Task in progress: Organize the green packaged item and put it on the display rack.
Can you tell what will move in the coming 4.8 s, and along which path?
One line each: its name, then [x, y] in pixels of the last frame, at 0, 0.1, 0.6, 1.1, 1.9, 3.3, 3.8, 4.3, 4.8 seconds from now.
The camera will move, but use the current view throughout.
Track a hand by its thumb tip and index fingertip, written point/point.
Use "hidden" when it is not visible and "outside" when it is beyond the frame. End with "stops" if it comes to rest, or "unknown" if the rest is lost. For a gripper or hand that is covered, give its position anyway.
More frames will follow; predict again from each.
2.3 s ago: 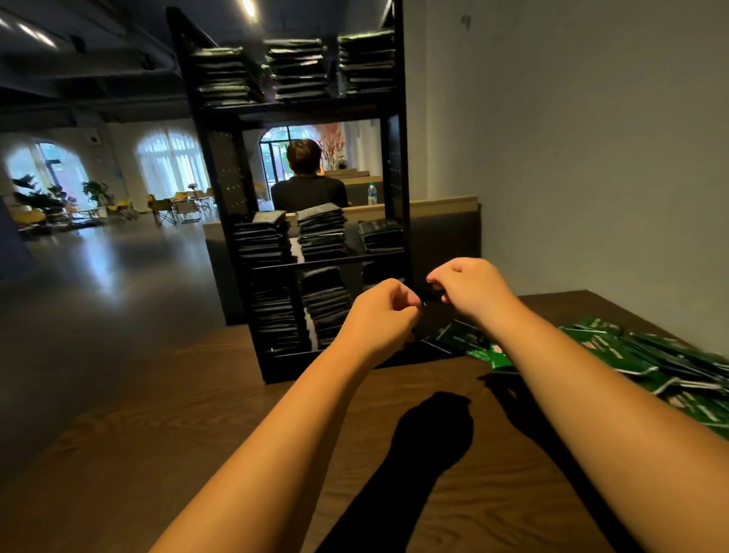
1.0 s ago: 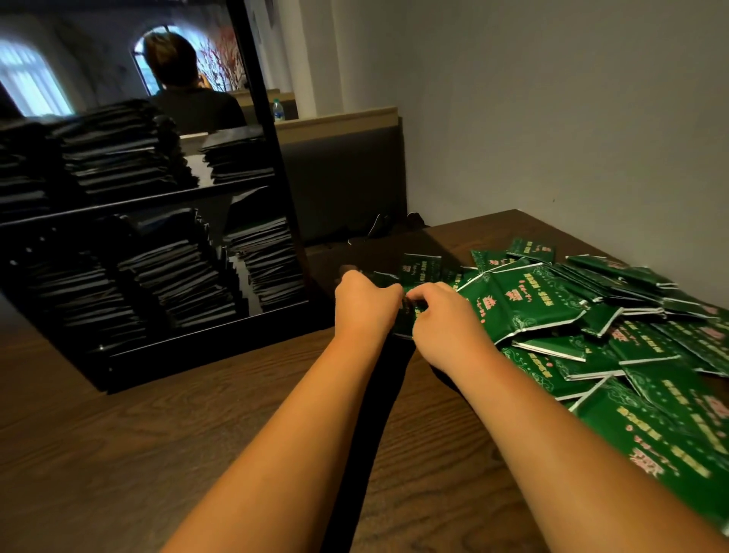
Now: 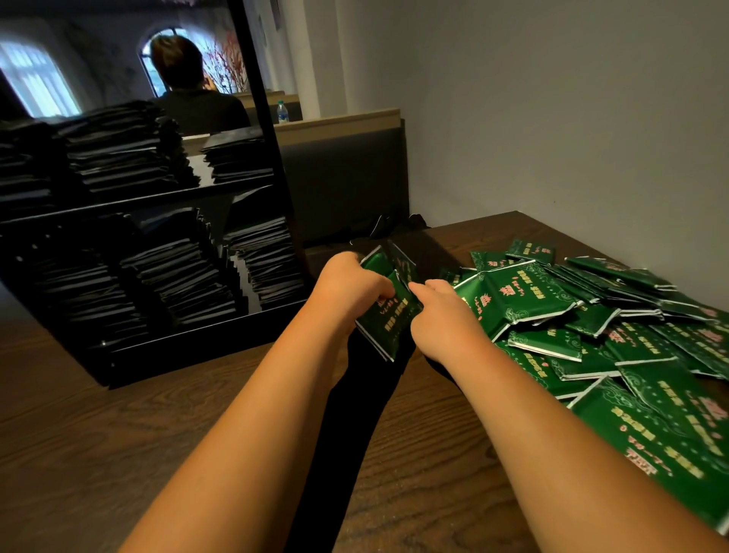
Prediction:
stack of green packets: [387, 306] [376, 299] [391, 303] [402, 308] [287, 324] [201, 379] [214, 380] [218, 347] [185, 189]
left hand: [393, 289]/[377, 274] [381, 283]/[367, 266] [388, 282]/[363, 282] [398, 295]/[374, 299] [234, 291]/[231, 317] [124, 339]/[178, 324] [190, 362]/[224, 346] [246, 388]/[229, 327] [192, 264]/[153, 200]
right hand: [432, 314]/[412, 278] [430, 315]/[407, 285] [434, 326]/[425, 332] [406, 290]/[418, 303] [280, 327]/[298, 307] [213, 410]/[223, 344] [222, 391]/[225, 346] [230, 354]/[235, 342] [205, 217]/[223, 190]

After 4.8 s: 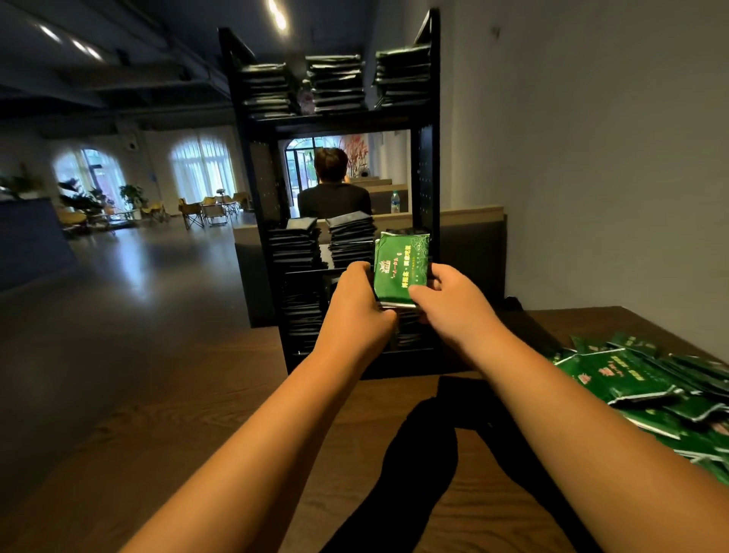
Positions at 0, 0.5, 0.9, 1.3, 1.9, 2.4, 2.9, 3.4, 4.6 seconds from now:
stack of green packets: [401, 269] [409, 228] stops
stack of green packets: hidden hidden hidden hidden hidden hidden hidden [582, 384] [532, 364]
left hand: [394, 310]/[382, 273] [405, 241]/[392, 219] [399, 236]/[389, 223] [394, 254]/[390, 229] [405, 232]/[391, 237] [401, 250]/[383, 238] [415, 281]/[399, 261] [545, 378]/[539, 379] [532, 370]/[540, 359]
right hand: [408, 285]/[411, 269] [427, 217]/[438, 219] [426, 220]/[433, 222] [431, 224]/[443, 226] [427, 222]/[443, 224] [433, 235]/[445, 226] [466, 260]/[470, 249] [612, 345]/[608, 346] [559, 348]/[584, 351]

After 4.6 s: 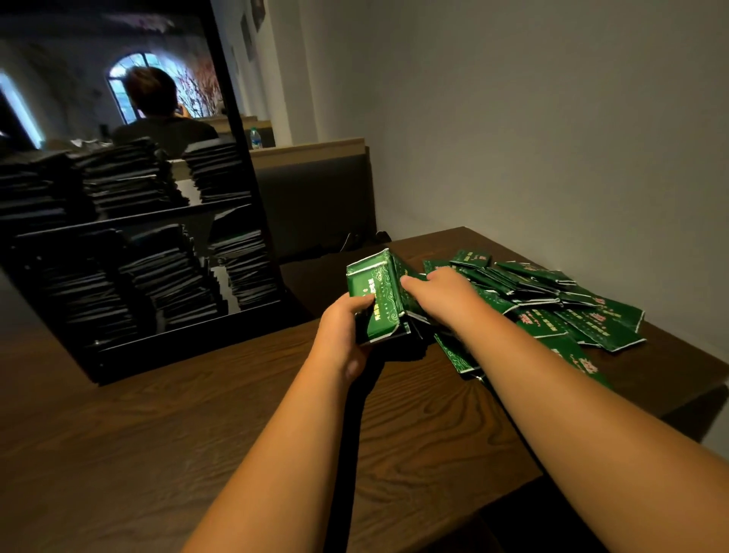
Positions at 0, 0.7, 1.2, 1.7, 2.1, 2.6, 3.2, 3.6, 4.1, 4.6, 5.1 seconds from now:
stack of green packets: [378, 296] [279, 337] [282, 335] [284, 332] [283, 326] [281, 327] [286, 340] [301, 331] [296, 332] [292, 329] [284, 321]
green packet: hidden [311, 356] [318, 352] [318, 352] [318, 352] [333, 360] [348, 368] [323, 333] hidden hidden hidden
left hand: [376, 303]/[385, 291] [267, 324]/[285, 317] [270, 328]/[285, 318] [262, 325]/[279, 319] [263, 317]/[271, 319] [265, 321]/[278, 322] [275, 324]/[285, 330] [285, 320]/[289, 316] [287, 348]/[283, 310] [289, 363]/[284, 311] [296, 352]/[277, 316]
right hand: [401, 276]/[426, 274] [290, 308]/[289, 314] [302, 306]/[305, 305] [323, 294]/[327, 287] [320, 295]/[321, 288] [312, 312]/[297, 302] [344, 343]/[370, 328] [326, 298]/[311, 299] [313, 340]/[293, 300] [302, 354]/[293, 320] [294, 349]/[287, 327]

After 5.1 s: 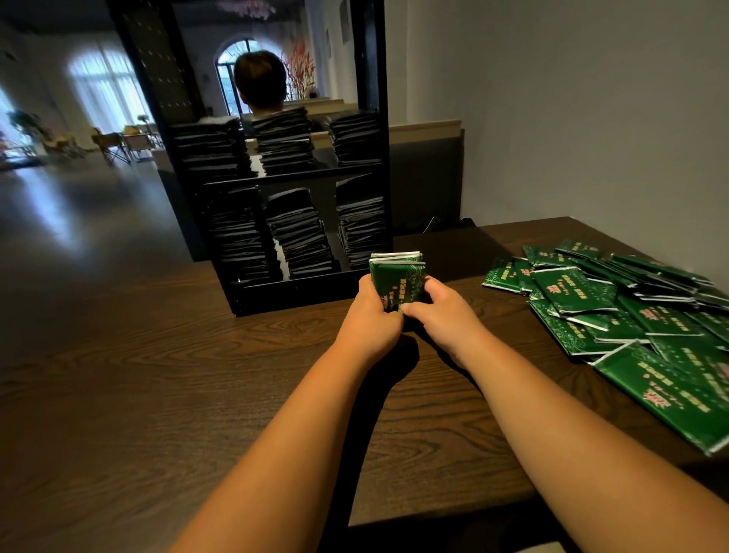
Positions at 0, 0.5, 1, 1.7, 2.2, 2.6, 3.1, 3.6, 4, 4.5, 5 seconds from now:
stack of green packets: [398, 282] [339, 245] [275, 136] [221, 103] [211, 109] [205, 114] stops
stack of green packets: [573, 290] [573, 290] hidden hidden hidden hidden hidden hidden [570, 288] [527, 280] [493, 264]
left hand: [405, 311]/[389, 277] [363, 291]/[343, 232] [268, 186]/[231, 91] [182, 96]/[175, 71] [164, 102]/[180, 76] [151, 88]/[165, 73] [264, 130]/[277, 151] [500, 267]/[498, 285] [572, 297]/[526, 304] [545, 292]/[538, 299] [510, 300]/[504, 286]
right hand: [403, 309]/[398, 288] [349, 259]/[347, 241] [267, 132]/[277, 142] [220, 84]/[230, 87] [209, 88]/[234, 106] [238, 76]/[242, 91] [287, 76]/[280, 88] [555, 235]/[537, 246] [605, 306]/[602, 292] [561, 308]/[554, 291] [544, 299]/[527, 276]

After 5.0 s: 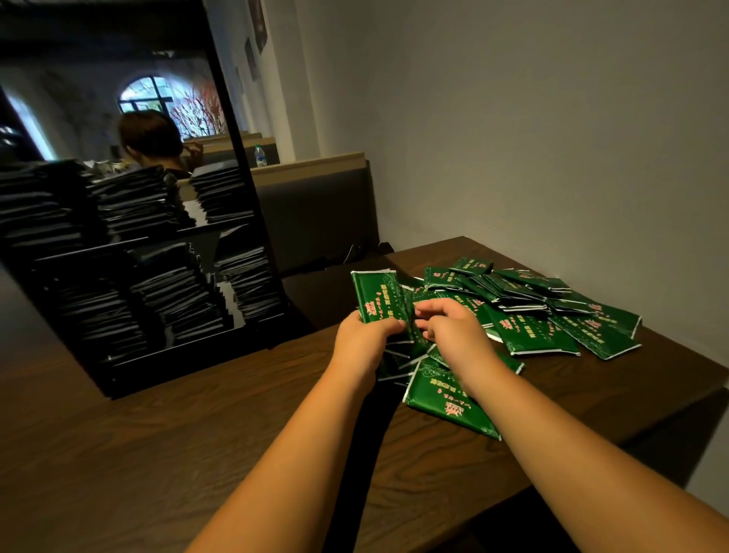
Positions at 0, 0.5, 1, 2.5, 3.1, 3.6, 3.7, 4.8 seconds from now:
stack of green packets: [382, 300] [337, 304] [330, 302] [353, 314] [210, 261] [110, 157] [103, 142] [112, 156]
left hand: [403, 332]/[397, 318] [362, 333]/[354, 320] [354, 330]/[345, 317] [351, 339]/[349, 298] [223, 316]/[192, 251] [115, 214]/[62, 155] [100, 183]/[49, 138] [109, 178]/[90, 169]
right hand: [429, 329]/[413, 308] [427, 345]/[427, 326] [415, 327]/[413, 311] [359, 330]/[353, 306] [213, 265]/[229, 243] [114, 149]/[135, 152] [102, 126]/[138, 152] [121, 144]/[141, 154]

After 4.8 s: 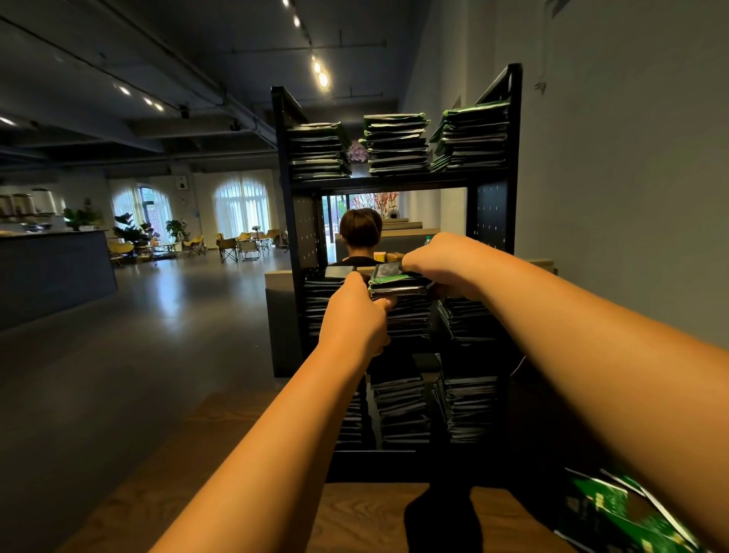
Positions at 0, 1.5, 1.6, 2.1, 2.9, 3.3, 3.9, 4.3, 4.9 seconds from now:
bunch of green packets: hidden hidden hidden outside [631, 533] [618, 533] [681, 528] outside outside
left hand: [388, 294]/[375, 285] [388, 306]/[375, 294] [399, 321]/[385, 302] [570, 497]/[582, 499] outside/[620, 551] [633, 549]/[612, 527] [682, 508]/[685, 518] [653, 475]/[652, 450] outside/[653, 526]
right hand: [405, 269]/[413, 276] [455, 269]/[445, 282] [466, 279]/[457, 290] [630, 461]/[611, 468] outside outside [728, 549]/[721, 523] outside outside

